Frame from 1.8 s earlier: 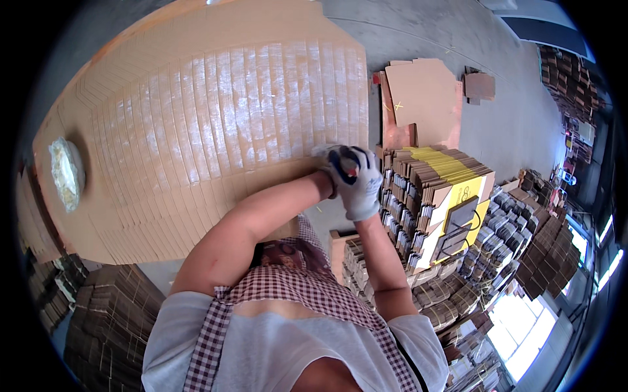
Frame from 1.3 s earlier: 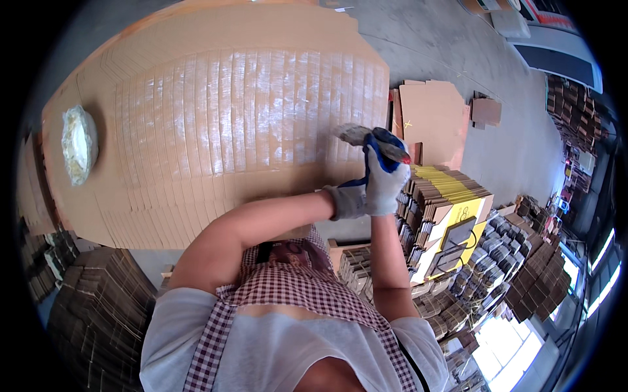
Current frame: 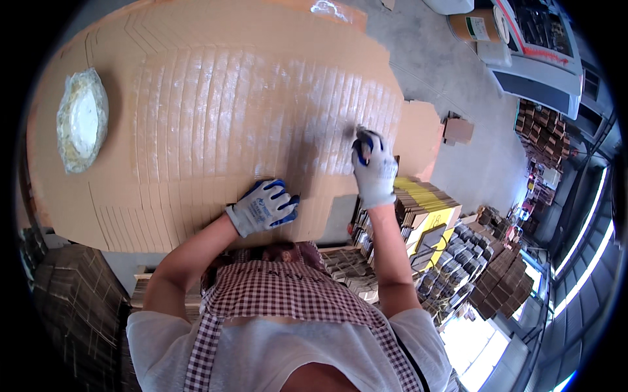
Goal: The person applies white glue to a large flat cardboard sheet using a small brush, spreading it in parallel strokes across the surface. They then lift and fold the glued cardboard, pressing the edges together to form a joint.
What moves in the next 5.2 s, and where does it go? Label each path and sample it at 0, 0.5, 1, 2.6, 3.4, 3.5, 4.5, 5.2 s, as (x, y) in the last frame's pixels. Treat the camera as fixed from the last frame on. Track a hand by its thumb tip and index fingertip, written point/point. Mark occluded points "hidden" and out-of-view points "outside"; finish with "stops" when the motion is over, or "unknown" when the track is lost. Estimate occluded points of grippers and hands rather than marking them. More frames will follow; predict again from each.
small glue brush with red-tipped handle: (363, 140) (314, 146) (346, 168) (222, 178) (153, 163) (151, 156) (146, 117) (151, 93)
left hand: (290, 217)/(294, 205) (292, 214)/(295, 203) (290, 211)/(292, 198) (133, 189)/(127, 176) (132, 190)/(128, 179) stops
right hand: (352, 152)/(359, 133) (322, 168)/(317, 149) (335, 173)/(349, 158) (212, 180)/(228, 171) (144, 169)/(152, 152) (142, 166)/(151, 149) (139, 131)/(149, 108) (142, 106)/(152, 88)

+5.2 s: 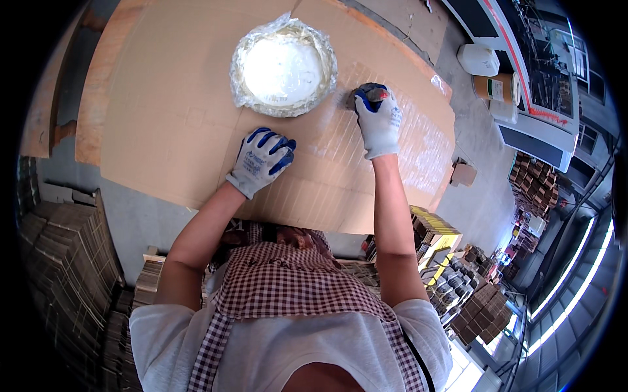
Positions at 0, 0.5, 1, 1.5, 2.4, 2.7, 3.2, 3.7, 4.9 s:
small glue brush with red-tipped handle: (368, 96) (333, 149) (368, 155) (340, 88) (372, 270) (352, 266) (323, 237) (314, 241) (375, 168)
plastic-lined bowl of white glue: (284, 68) (284, 68) (284, 68) (270, 63) (366, 258) (350, 251) (322, 221) (322, 217) hidden
left hand: (286, 158)/(289, 148) (285, 159)/(291, 147) (281, 156)/(286, 143) (221, 41)/(242, 44) (345, 250)/(342, 245) (340, 238)/(337, 235) (318, 210)/(317, 206) (312, 209)/(312, 204) (341, 206)/(350, 186)
right hand: (356, 100)/(365, 92) (325, 154)/(338, 140) (362, 159)/(372, 150) (357, 91)/(356, 84) (379, 275)/(378, 267) (357, 271)/(357, 265) (327, 243)/(326, 240) (320, 250)/(318, 245) (355, 191)/(369, 171)

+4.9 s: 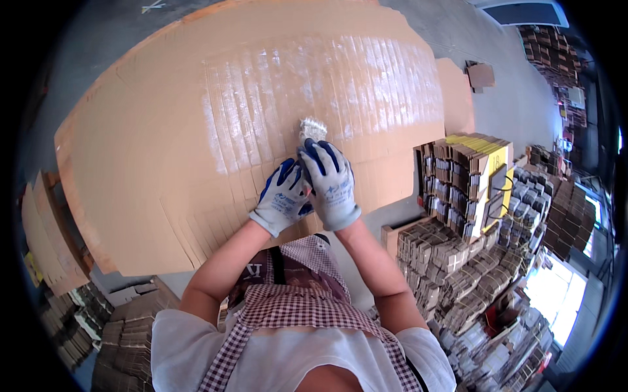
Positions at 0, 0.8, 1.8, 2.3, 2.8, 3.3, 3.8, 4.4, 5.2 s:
small glue brush with red-tipped handle: (311, 140) (326, 113) (341, 73) (363, 131) (366, 110) (380, 71) (372, 49) (371, 41) (381, 57)
left hand: (317, 199)/(313, 171) (321, 206)/(321, 180) (321, 206)/(326, 175) stops
right hand: (306, 180)/(300, 150) (326, 146)/(325, 119) (346, 93)/(343, 68) (348, 141)/(364, 121) (361, 119)/(373, 104) (367, 73)/(379, 72) (361, 55)/(372, 51) (357, 46)/(369, 41) (378, 58)/(383, 52)

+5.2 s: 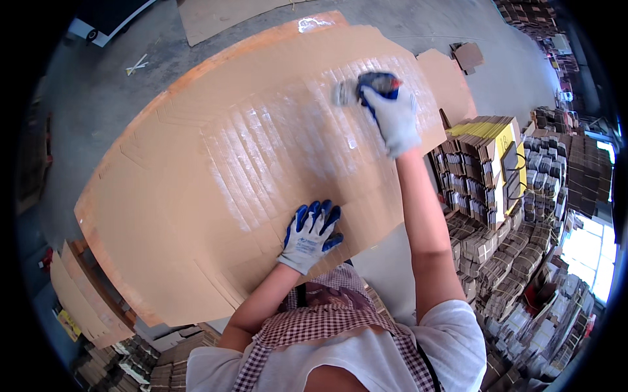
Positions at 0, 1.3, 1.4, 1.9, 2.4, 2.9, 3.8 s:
small glue brush with red-tipped handle: (365, 88) (458, 227) (463, 221) (445, 162) (440, 134) (454, 132) (389, 237)
left hand: (339, 236)/(337, 210) (333, 240)/(340, 218) (351, 239)/(362, 215) (377, 216)/(380, 187) (378, 217)/(382, 187) (379, 217)/(384, 185) (357, 214)/(359, 182)
right hand: (362, 90)/(366, 82) (456, 233)/(457, 226) (457, 227)/(460, 220) (412, 156)/(418, 147) (428, 132)/(435, 129) (444, 131)/(453, 127) (378, 246)/(377, 244)

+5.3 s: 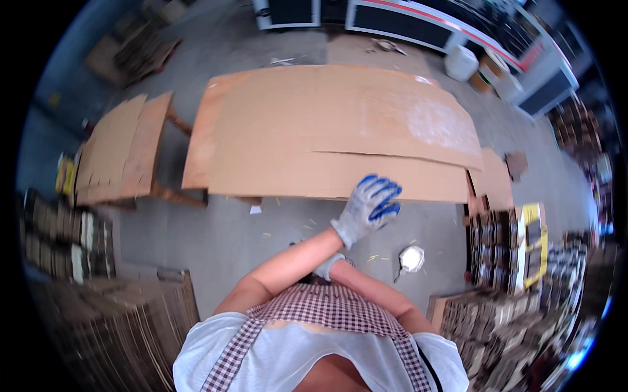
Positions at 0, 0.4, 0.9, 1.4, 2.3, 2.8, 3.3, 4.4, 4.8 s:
fanned stack of glued cardboard sheets: (324, 132) (324, 132) (324, 132) (324, 132) (343, 142) (345, 140) (350, 137) (356, 131) (350, 133)
left hand: (393, 211)/(397, 190) (97, 176)/(101, 122) (74, 149)/(85, 77) (148, 122)/(201, 60) (285, 194)/(301, 198) (283, 188)/(297, 189) (282, 179)/(294, 177) (287, 186)/(297, 181) (288, 192)/(296, 186)
right hand: (299, 257)/(297, 248) (236, 218)/(238, 207) (191, 229)/(182, 214) (236, 190)/(242, 174) (411, 195)/(415, 185) (430, 186)/(432, 181) (436, 198)/(433, 194) (408, 161)/(399, 159) (406, 168)/(401, 165)

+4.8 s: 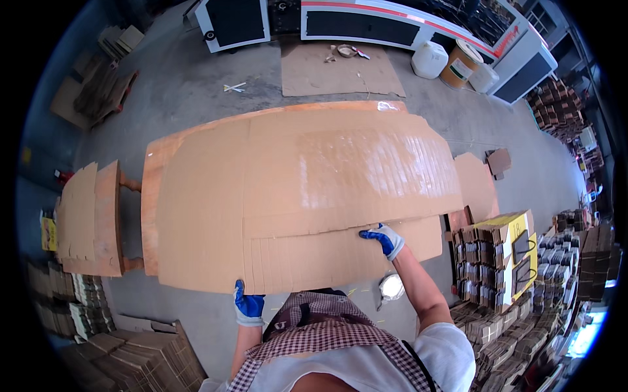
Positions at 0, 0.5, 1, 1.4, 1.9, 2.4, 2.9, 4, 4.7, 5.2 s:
fanned stack of glued cardboard sheets: (294, 201) (284, 193) (286, 174) (292, 156) (296, 160) (288, 180) (299, 204) (239, 252) (223, 258) (223, 258)
single die-cut cardboard sheet: hidden hidden hidden hidden hidden hidden hidden hidden (256, 286) (137, 221)
left hand: (237, 282)/(246, 269) (241, 296)/(244, 279) unknown
right hand: (364, 234)/(359, 229) (365, 216)/(359, 212) (329, 159)/(318, 157) (329, 138)/(316, 136) (335, 122)/(327, 120) (336, 116)/(329, 107) (395, 173)/(390, 173) (292, 318)/(287, 321) (279, 329)/(276, 318) (233, 273)/(236, 262)

